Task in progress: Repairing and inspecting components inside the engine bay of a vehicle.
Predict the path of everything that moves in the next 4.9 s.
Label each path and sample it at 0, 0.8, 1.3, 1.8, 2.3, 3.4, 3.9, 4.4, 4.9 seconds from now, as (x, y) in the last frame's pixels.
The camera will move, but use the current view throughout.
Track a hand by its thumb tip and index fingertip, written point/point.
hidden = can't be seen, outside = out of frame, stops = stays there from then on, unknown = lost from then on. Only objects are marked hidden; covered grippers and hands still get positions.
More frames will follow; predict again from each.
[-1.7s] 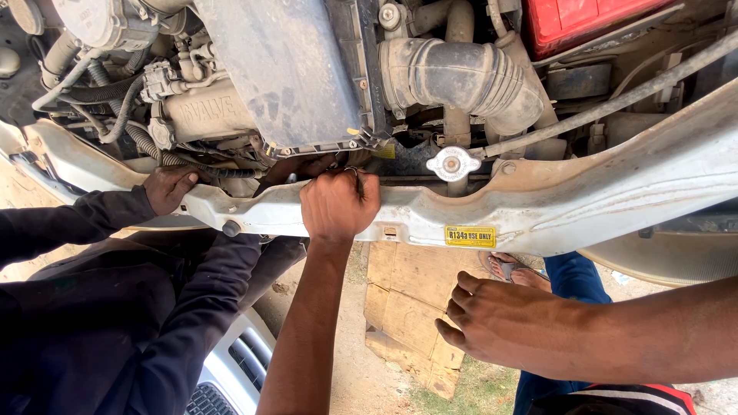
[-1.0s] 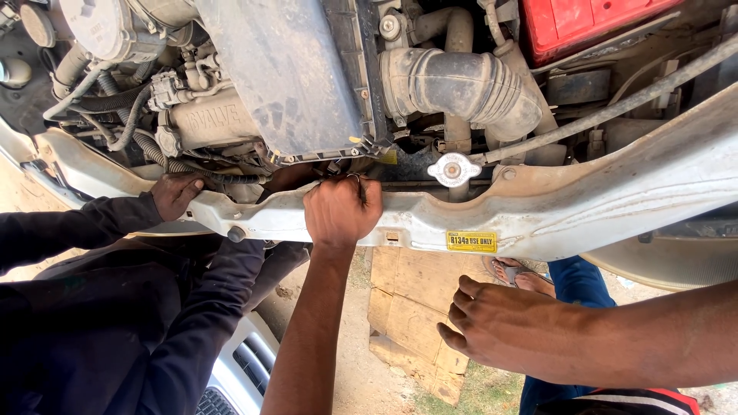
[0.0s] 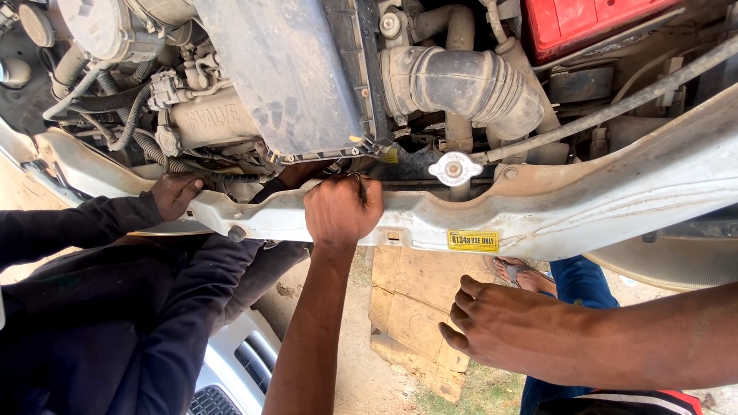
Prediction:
left hand: (366, 179)/(358, 198) (365, 178)/(358, 197) (367, 177)/(359, 196) (369, 178)/(361, 197) (368, 177)/(360, 196) (367, 176)/(360, 194) (371, 178)/(363, 192) (378, 183)/(364, 193) (382, 177)/(370, 187)
right hand: (513, 291)/(468, 304) (515, 294)/(470, 305) (512, 286)/(466, 298) (512, 325)/(463, 317) (513, 315)/(481, 308) (512, 323)/(457, 314) (509, 327)/(456, 317) (493, 340)/(450, 321) (490, 329)/(443, 311)

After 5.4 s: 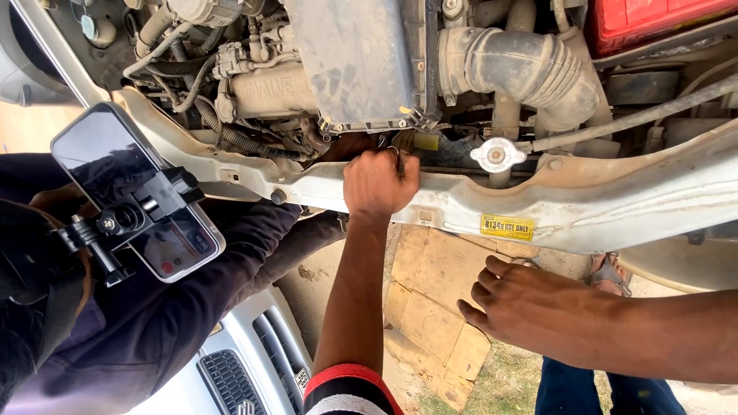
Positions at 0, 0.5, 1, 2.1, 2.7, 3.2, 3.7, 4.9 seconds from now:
right hand: (522, 306)/(469, 298) (512, 312)/(461, 299) (504, 318)/(461, 299) (514, 317)/(462, 296) (526, 319)/(472, 294) (505, 321)/(460, 306) (509, 324)/(456, 310) (521, 269)/(505, 274)

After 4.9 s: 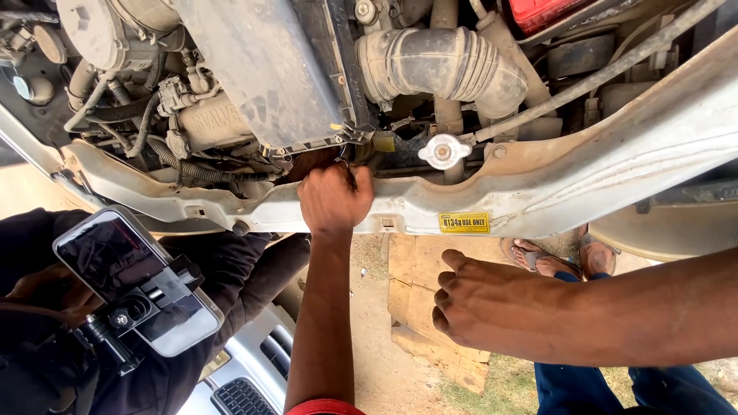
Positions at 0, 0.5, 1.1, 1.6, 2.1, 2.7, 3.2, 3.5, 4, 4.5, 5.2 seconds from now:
left hand: (358, 166)/(350, 180) (361, 163)/(350, 177) (358, 161)/(351, 180) (361, 162)/(353, 178) (354, 160)/(342, 178) (352, 162)/(342, 174) (353, 165)/(343, 180) (349, 169)/(343, 178) (331, 159)/(325, 170) (330, 163)/(326, 181) (331, 164)/(323, 180)
right hand: (495, 269)/(480, 276) (486, 301)/(485, 299) (488, 308)/(476, 304) (487, 312)/(478, 305) (484, 319)/(466, 299) (482, 318)/(466, 301) (478, 318)/(461, 298) (482, 314)/(467, 296) (479, 313)/(472, 294) stops

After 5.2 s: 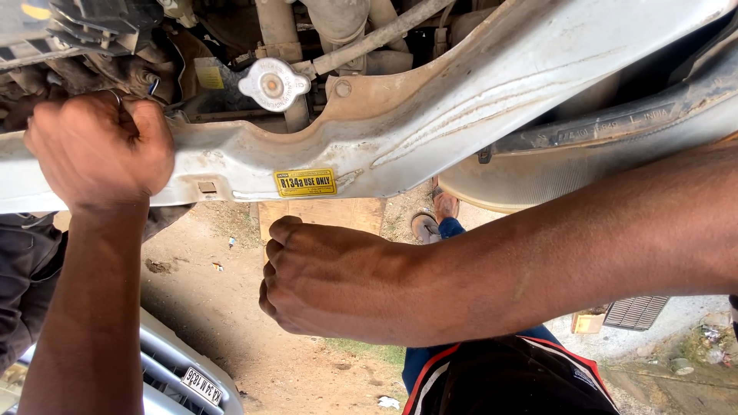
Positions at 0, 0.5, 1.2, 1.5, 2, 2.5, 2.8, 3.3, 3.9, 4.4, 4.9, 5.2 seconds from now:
left hand: (126, 122)/(122, 146) (124, 115)/(124, 144) (130, 112)/(128, 145) (149, 114)/(150, 148) (173, 121)/(171, 142) (173, 122)/(173, 146) (171, 127)/(176, 152) (171, 125)/(173, 148) (171, 126)/(173, 151) (169, 126)/(171, 148) (175, 128)/(176, 146) (176, 128)/(176, 144)
right hand: (327, 291)/(317, 264) (327, 283)/(318, 259) (327, 289)/(305, 259) (338, 278)/(307, 263) (346, 280)/(301, 272) (343, 284)/(302, 270) (345, 287)/(300, 276) (348, 290)/(310, 277) (351, 286)/(298, 283) (348, 287)/(300, 280) (349, 286)/(302, 272) (350, 275)/(293, 260)

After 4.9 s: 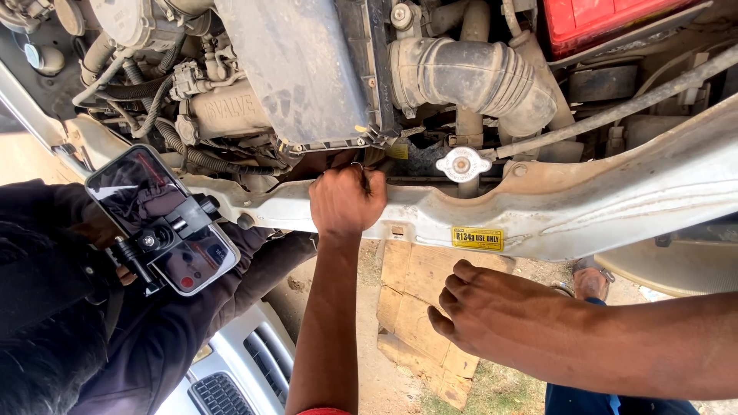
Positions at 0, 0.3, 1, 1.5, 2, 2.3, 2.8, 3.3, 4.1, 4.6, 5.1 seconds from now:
right hand: (493, 327)/(449, 305) (499, 318)/(447, 292) (500, 317)/(447, 293) (497, 318)/(439, 294) stops

